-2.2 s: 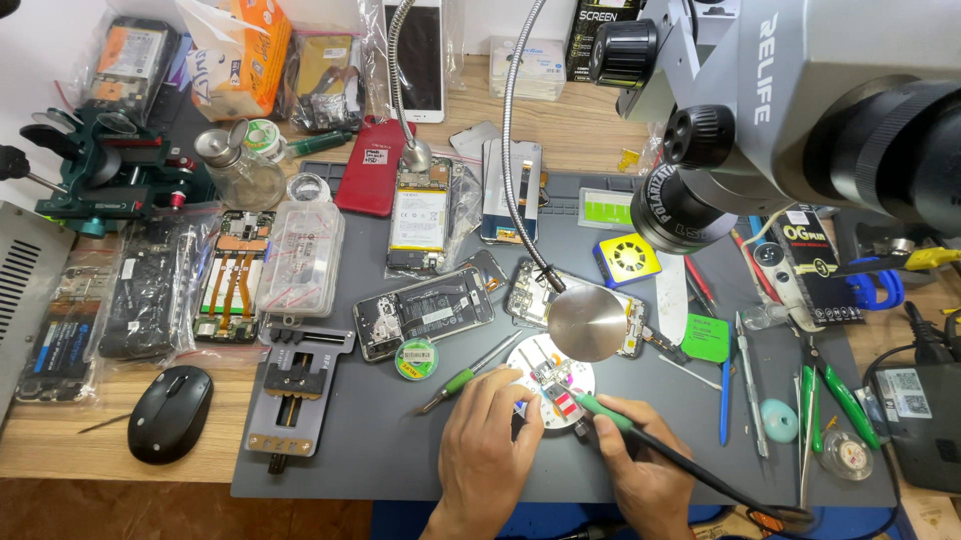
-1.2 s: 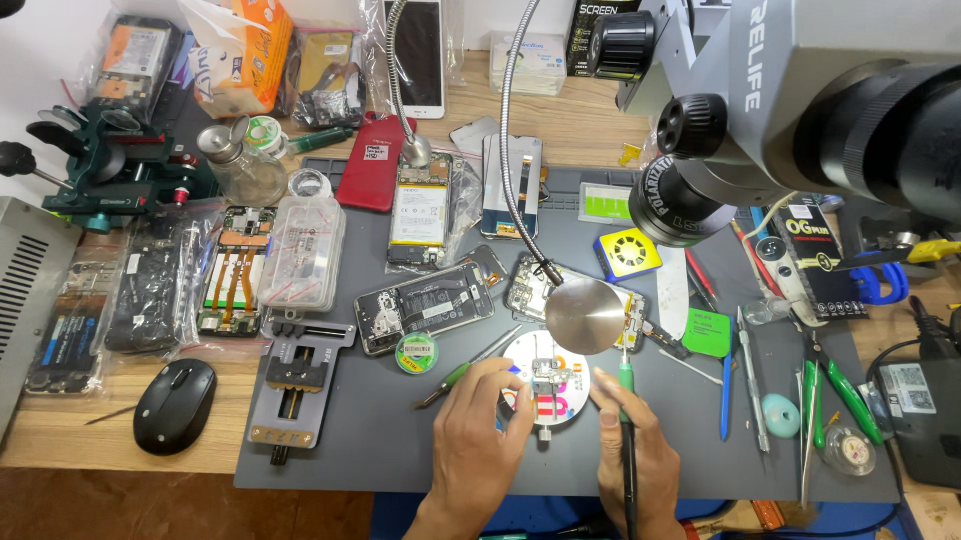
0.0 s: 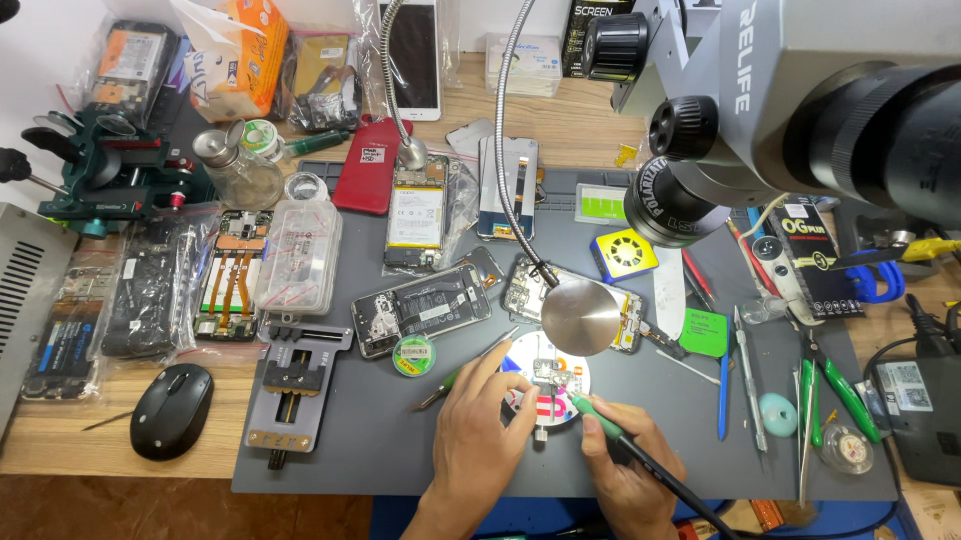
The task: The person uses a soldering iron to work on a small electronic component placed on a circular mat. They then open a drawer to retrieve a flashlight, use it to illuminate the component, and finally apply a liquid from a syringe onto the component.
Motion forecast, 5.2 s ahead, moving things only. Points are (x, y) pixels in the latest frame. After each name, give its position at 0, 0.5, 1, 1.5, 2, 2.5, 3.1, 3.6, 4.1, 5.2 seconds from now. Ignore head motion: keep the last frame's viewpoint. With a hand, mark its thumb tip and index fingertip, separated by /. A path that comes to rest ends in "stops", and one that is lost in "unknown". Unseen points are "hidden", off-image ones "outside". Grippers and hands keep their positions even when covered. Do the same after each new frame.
green and black soldering iron: (616, 434) (612, 433) (611, 431) (611, 432) (611, 431) (619, 428) (625, 423) (601, 412) (623, 447) (648, 452)
round patterned holder with clamped component: (547, 381) (547, 382) (547, 382) (547, 382) (546, 382) (546, 382) (546, 381) (548, 399) (551, 403) (559, 401)
left hand: (531, 395)/(524, 395) (531, 393)/(523, 396) (531, 392)/(522, 396) (533, 393)/(522, 396) (531, 394)/(522, 396) (530, 393)/(520, 396) (524, 386)/(519, 388) (502, 382)/(497, 381) (511, 385)/(513, 379) (562, 452)/(539, 355)
right hand: (589, 419)/(598, 406) (585, 417)/(592, 404) (583, 416)/(591, 403) (582, 415)/(590, 402) (582, 414)/(591, 402) (598, 420)/(601, 404) (609, 421)/(601, 404) (556, 436)/(589, 377) (609, 446)/(610, 417) (638, 449)/(637, 432)

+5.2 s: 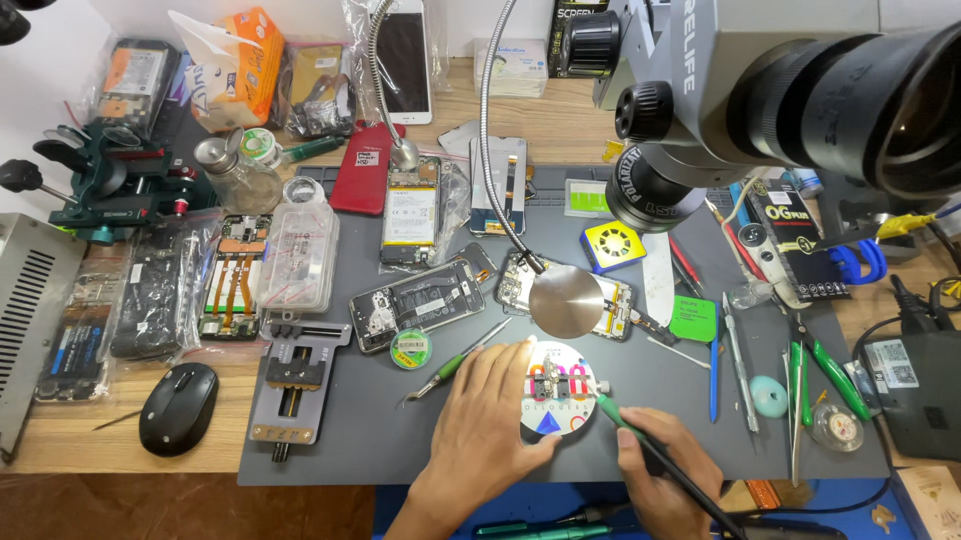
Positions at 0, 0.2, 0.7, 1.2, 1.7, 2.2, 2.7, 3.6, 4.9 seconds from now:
green and black soldering iron: (638, 434) (627, 432) (633, 425) (624, 446) (616, 455) (611, 455) (610, 452) stops
left hand: (556, 437)/(530, 343) (563, 431)/(519, 338) (549, 420)/(522, 351) (549, 436)/(528, 346) (546, 436)/(529, 358) (543, 430)/(525, 366) (540, 423)/(524, 368) stops
right hand: (628, 431)/(627, 415) (612, 429)/(616, 410) (624, 420)/(620, 409) (612, 441)/(613, 430) (602, 450)/(610, 438) (598, 449)/(608, 438) (608, 452)/(601, 435) stops

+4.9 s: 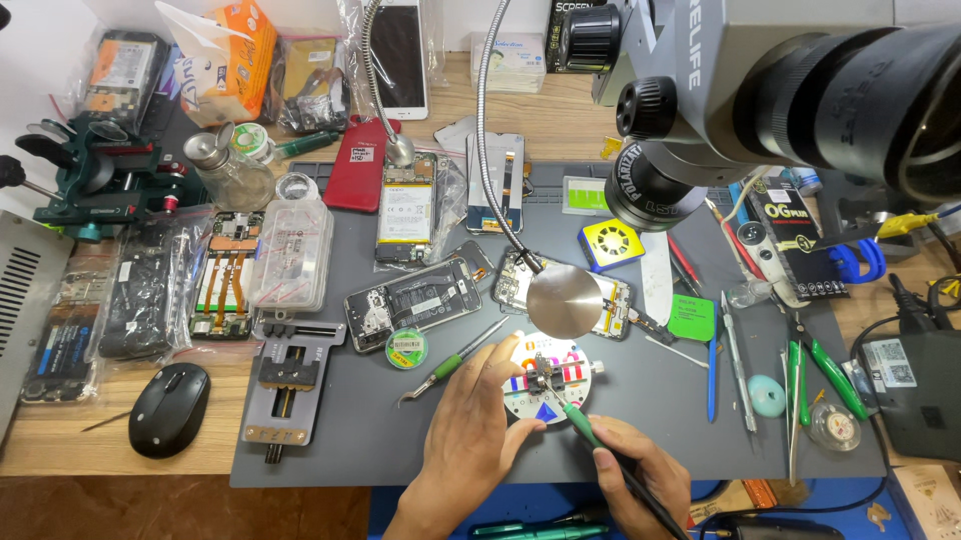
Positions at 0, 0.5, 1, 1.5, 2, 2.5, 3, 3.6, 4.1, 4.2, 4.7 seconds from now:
green and black soldering iron: (602, 449) (605, 450) (601, 450) (605, 448) (601, 450) (599, 449) (599, 449) (600, 451) (634, 464) (646, 458) (675, 435)
left hand: (538, 422)/(522, 375) (538, 422)/(521, 374) (538, 422)/(523, 375) (538, 422)/(522, 373) (538, 421)/(522, 378) (538, 422)/(520, 379) (537, 421)/(519, 381) (537, 421)/(519, 381) (538, 423)/(521, 372) (538, 424)/(521, 372) (540, 424)/(518, 395)
right hand: (599, 451)/(594, 433) (604, 451)/(598, 434) (599, 452)/(594, 433) (603, 453)/(600, 434) (600, 454)/(595, 436) (597, 454)/(593, 433) (597, 453)/(594, 433) (600, 455)/(595, 437) (640, 465)/(632, 443) (648, 464)/(643, 440) (672, 460)/(659, 426)

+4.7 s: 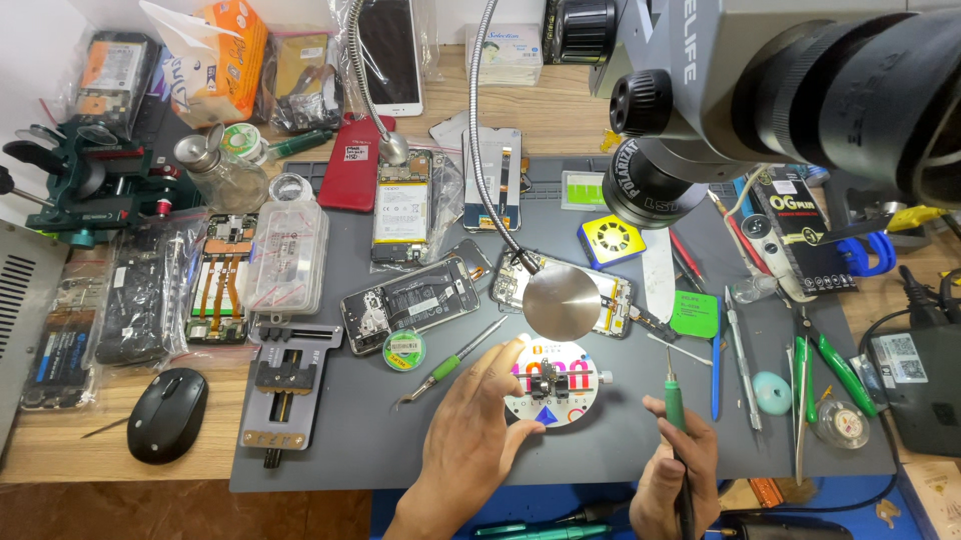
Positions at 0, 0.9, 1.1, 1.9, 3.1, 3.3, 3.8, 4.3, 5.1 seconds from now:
green and black soldering iron: (677, 435) (640, 348) (639, 348) (646, 355) (653, 370) (697, 395) outside outside outside
round patterned holder with clamped component: (551, 382) (539, 353) (540, 354) (542, 356) (537, 368) (548, 372) (499, 366) (512, 373) (537, 387)
left hand: (540, 425)/(516, 397) (549, 393)/(513, 362) (550, 394)/(512, 363) (549, 396)/(512, 343) (556, 415)/(512, 356) (559, 420)/(523, 354) (504, 385)/(482, 339) unknown
right hand: (674, 461)/(661, 426) (585, 367)/(613, 347) (587, 366)/(611, 347) (594, 371)/(618, 355) (615, 384)/(623, 362) (681, 419)/(677, 375) outside outside outside

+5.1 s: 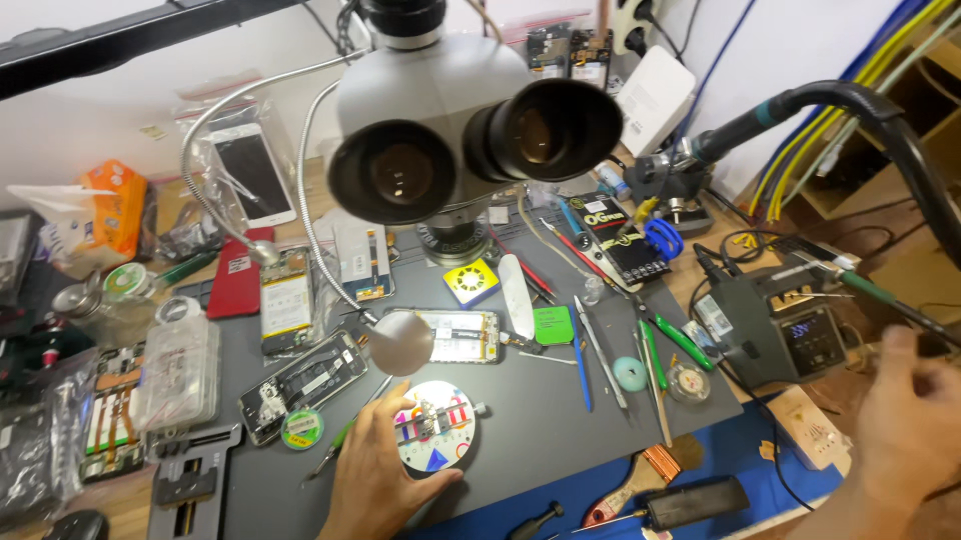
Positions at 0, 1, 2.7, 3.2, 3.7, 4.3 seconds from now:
left hand: (455, 479)/(410, 404) (379, 471)/(363, 443) outside outside outside outside
right hand: (890, 326)/(879, 361) (740, 422)/(740, 410) unknown

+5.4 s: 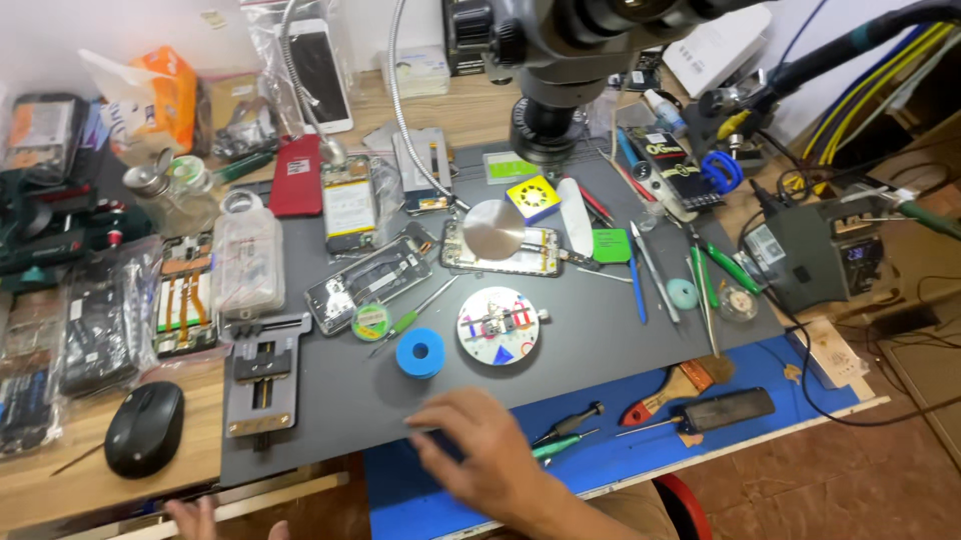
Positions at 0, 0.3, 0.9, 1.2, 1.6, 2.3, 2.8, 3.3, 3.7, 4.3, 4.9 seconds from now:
white magnifier flashlight: (662, 192) (662, 192) (667, 194) (697, 191) (700, 254) (567, 307) (537, 320) stops
right hand: (413, 439)/(409, 421) (689, 256)/(672, 245) (668, 213)/(680, 195) (705, 208)/(705, 207) (712, 278)/(674, 253) (568, 310)/(547, 316) (526, 346)/(539, 310) stops

